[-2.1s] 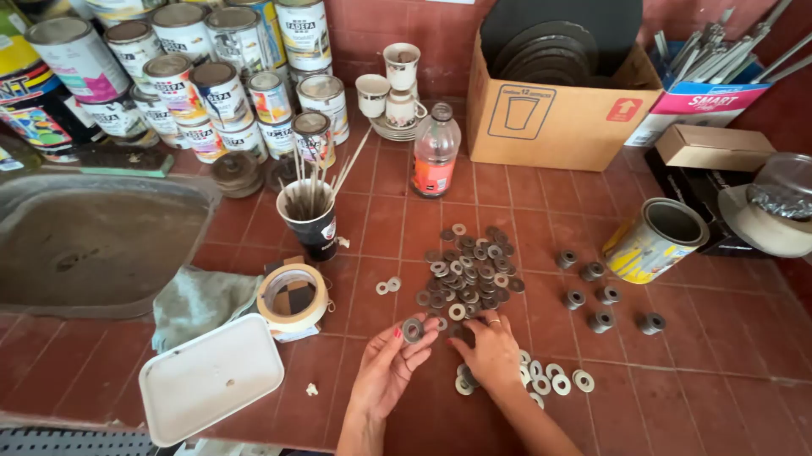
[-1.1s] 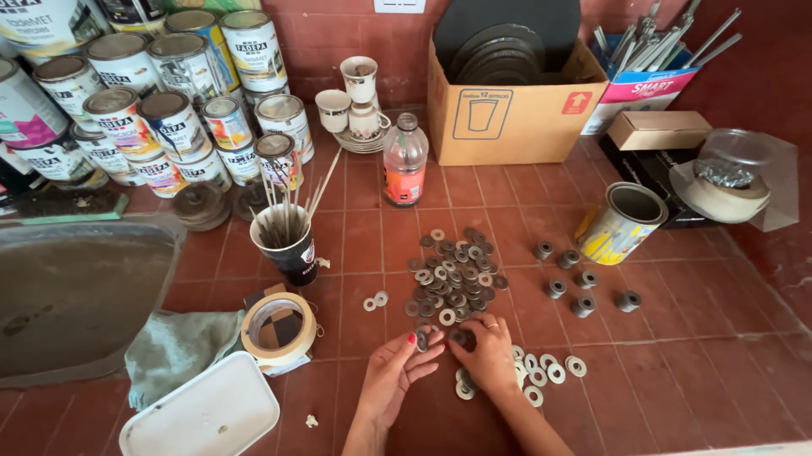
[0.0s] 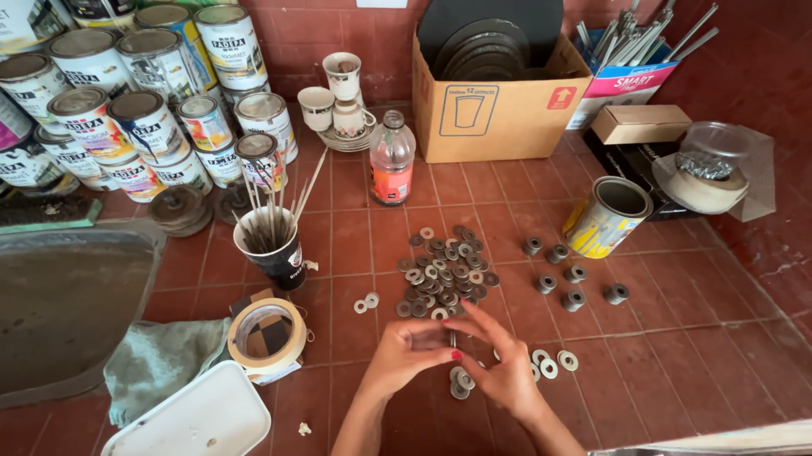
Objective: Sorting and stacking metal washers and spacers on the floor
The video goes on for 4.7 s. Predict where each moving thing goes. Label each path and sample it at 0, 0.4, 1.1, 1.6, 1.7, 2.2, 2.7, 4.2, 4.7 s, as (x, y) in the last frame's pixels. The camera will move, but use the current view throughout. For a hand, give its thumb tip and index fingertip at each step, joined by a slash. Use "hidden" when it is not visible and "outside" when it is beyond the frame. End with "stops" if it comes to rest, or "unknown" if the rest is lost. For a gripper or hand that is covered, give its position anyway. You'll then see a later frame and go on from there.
stack of dark metal washers: (453, 339) (447, 329) (442, 324) (450, 330) (450, 330) (446, 315) (445, 318) (439, 307) (442, 305)
left hand: (457, 356)/(454, 331) (453, 341)/(451, 311) (449, 338)/(446, 310) (451, 346)/(449, 316) (454, 348)/(449, 318) (456, 336)/(447, 301) (456, 336)/(446, 303) (449, 324)/(435, 298) (450, 319)/(438, 292)
right hand: (452, 352)/(464, 301) (485, 324)/(487, 315) (464, 328)/(471, 295) (457, 349)/(468, 297) (455, 351)/(469, 295) (493, 315)/(508, 268) (466, 342)/(476, 332) unknown

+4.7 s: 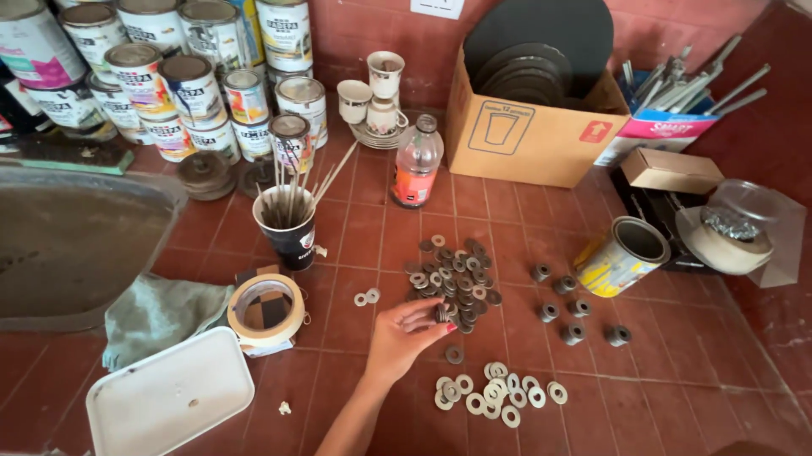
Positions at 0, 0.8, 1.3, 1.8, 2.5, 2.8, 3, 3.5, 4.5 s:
stack of dark metal washers: (445, 313) (446, 320) (438, 327) (446, 327) (455, 342) (453, 340) (445, 328) (444, 317) (434, 298)
dark metal washer: (454, 355) (454, 355) (460, 352) (462, 329) hidden hidden hidden hidden hidden
dark metal washer: hidden hidden hidden hidden hidden hidden hidden (479, 245) (472, 262)
left hand: (451, 329)/(443, 300) (455, 336)/(447, 304) (448, 343)/(442, 310) (451, 343)/(443, 313) (457, 359)/(457, 334) (455, 359)/(455, 328) (448, 347)/(446, 316) (450, 333)/(447, 306) (443, 313)/(437, 289)

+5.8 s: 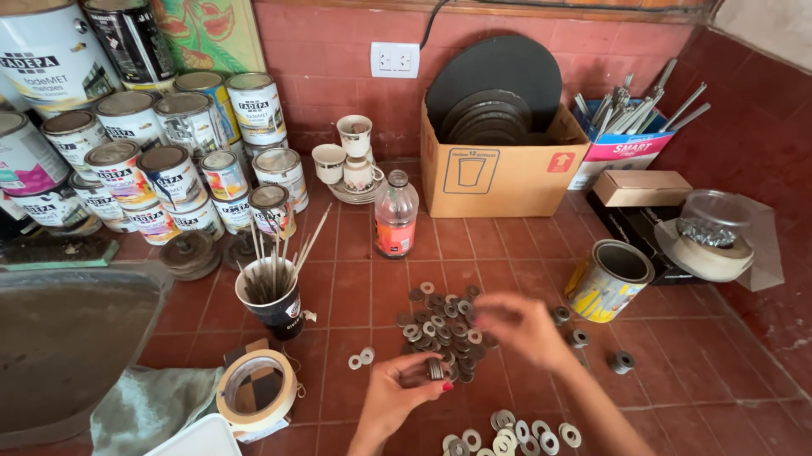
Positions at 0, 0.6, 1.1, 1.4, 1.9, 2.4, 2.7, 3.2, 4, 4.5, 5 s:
stack of dark metal washers: (435, 370) (432, 366) (422, 358) (448, 367) (440, 367) (442, 387) (432, 373) (429, 369) (438, 375) (447, 374) (445, 366)
dark metal washer: hidden (476, 301) (467, 288) (479, 349) hidden hidden hidden hidden hidden hidden hidden
dark metal washer: hidden hidden hidden hidden hidden hidden hidden (477, 304) (449, 371) hidden hidden
left hand: (446, 387)/(441, 358) (443, 382)/(438, 352) (436, 374)/(429, 345) (459, 384)/(458, 356) (451, 386)/(451, 354) (452, 401)/(454, 386) (443, 390)/(442, 362) (440, 385)/(438, 359) (451, 391)/(457, 369) (456, 390)/(459, 372) (457, 386)/(457, 354)
right hand: (480, 326)/(473, 305) (465, 292)/(482, 291) (475, 289)/(472, 283) (479, 346)/(477, 342) (455, 373)/(443, 351) (446, 399)/(426, 371) (495, 326)/(476, 301) (485, 311)/(470, 298) (455, 374)/(448, 359) (444, 393)/(433, 354) (485, 365)/(485, 328)

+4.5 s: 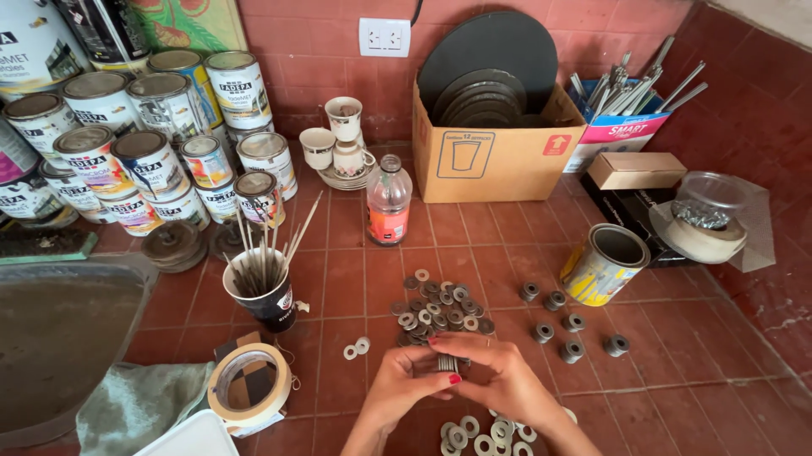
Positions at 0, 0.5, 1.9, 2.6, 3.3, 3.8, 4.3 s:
stack of dark metal washers: (447, 364) (444, 355) (433, 355) (450, 369) (438, 359) (435, 357) (433, 352)
left hand: (455, 379)/(458, 360) (456, 375)/(456, 342) (443, 378)/(440, 345) (460, 385)/(460, 363) (449, 378)/(446, 346) stops
right hand: (444, 383)/(433, 345) (485, 355)/(485, 318) (451, 371)/(445, 346) (445, 385)/(437, 354) (482, 326)/(488, 317) (484, 330)/(483, 317) (472, 340)/(478, 314)

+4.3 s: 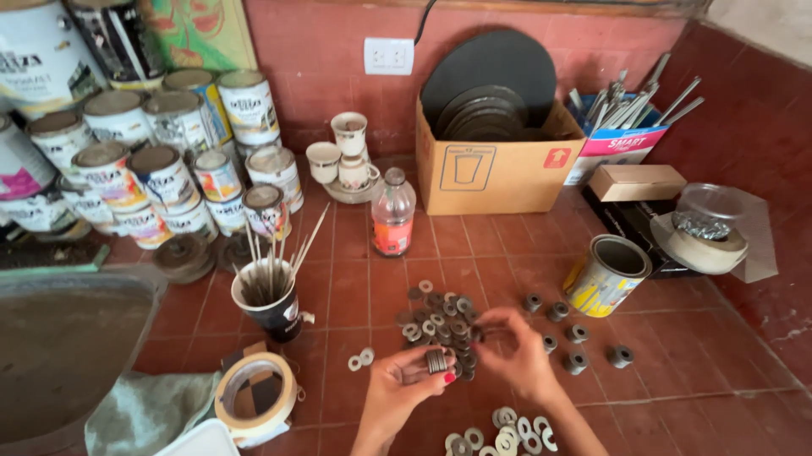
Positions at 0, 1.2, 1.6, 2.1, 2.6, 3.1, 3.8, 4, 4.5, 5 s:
stack of dark metal washers: (436, 361) (444, 378) (432, 366) (426, 365) (428, 355) (429, 360) (421, 362) (419, 358) (408, 354) (412, 350)
dark metal washer: hidden hidden hidden (448, 307) (451, 334) hidden hidden hidden hidden hidden
left hand: (452, 377)/(447, 350) (457, 394)/(457, 369) (447, 383)/(441, 353) (442, 380)/(436, 351) (443, 372)/(437, 340) (441, 381)/(442, 350) (435, 379)/(432, 351) (432, 373)/(427, 345) (421, 367)/(415, 341) (426, 365)/(418, 337)
right hand: (475, 349)/(481, 323) (449, 391)/(430, 362) (478, 296)/(469, 282) (446, 316)/(442, 297) (457, 350)/(447, 323) (442, 382)/(441, 329) (510, 274)/(508, 266) (480, 279)/(470, 270) (427, 302)/(434, 295) (448, 291)/(445, 290)

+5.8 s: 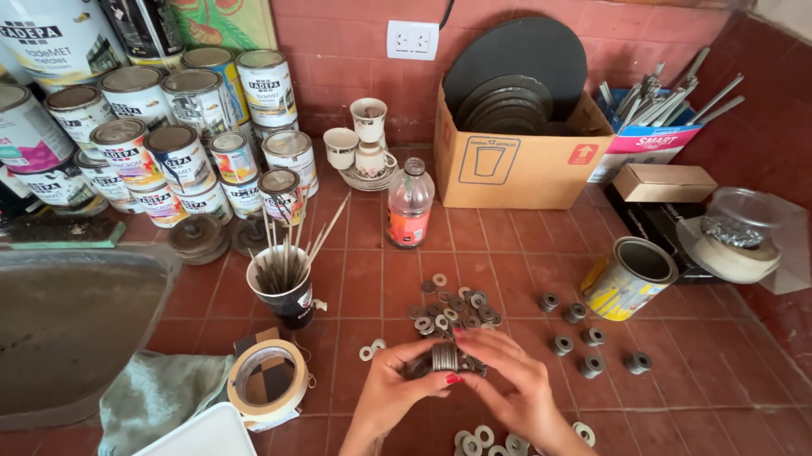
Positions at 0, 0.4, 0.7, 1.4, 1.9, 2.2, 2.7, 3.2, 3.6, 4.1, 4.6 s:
stack of dark metal washers: (444, 357) (460, 373) (457, 385) (469, 412) (510, 424) (539, 431) (578, 434) (650, 405) (615, 382) (613, 380) hidden
left hand: (453, 379)/(453, 343) (456, 372)/(463, 363) (453, 373)/(453, 373) (423, 358)/(486, 373) (487, 413)/(500, 420) (514, 417)/(528, 416) (558, 424)/(573, 426) (616, 455)/(614, 438) (545, 452)/(540, 424) (473, 453)/(457, 418) (407, 440)/(399, 412)
right hand: (459, 378)/(459, 345) (470, 391)/(452, 358) (468, 403)/(441, 361) (475, 436)/(470, 422) (517, 454)/(509, 432) outside/(535, 433) outside/(578, 433) (651, 424)/(650, 413) (618, 394)/(606, 375) (615, 380)/(603, 376) (578, 359)/(574, 332)

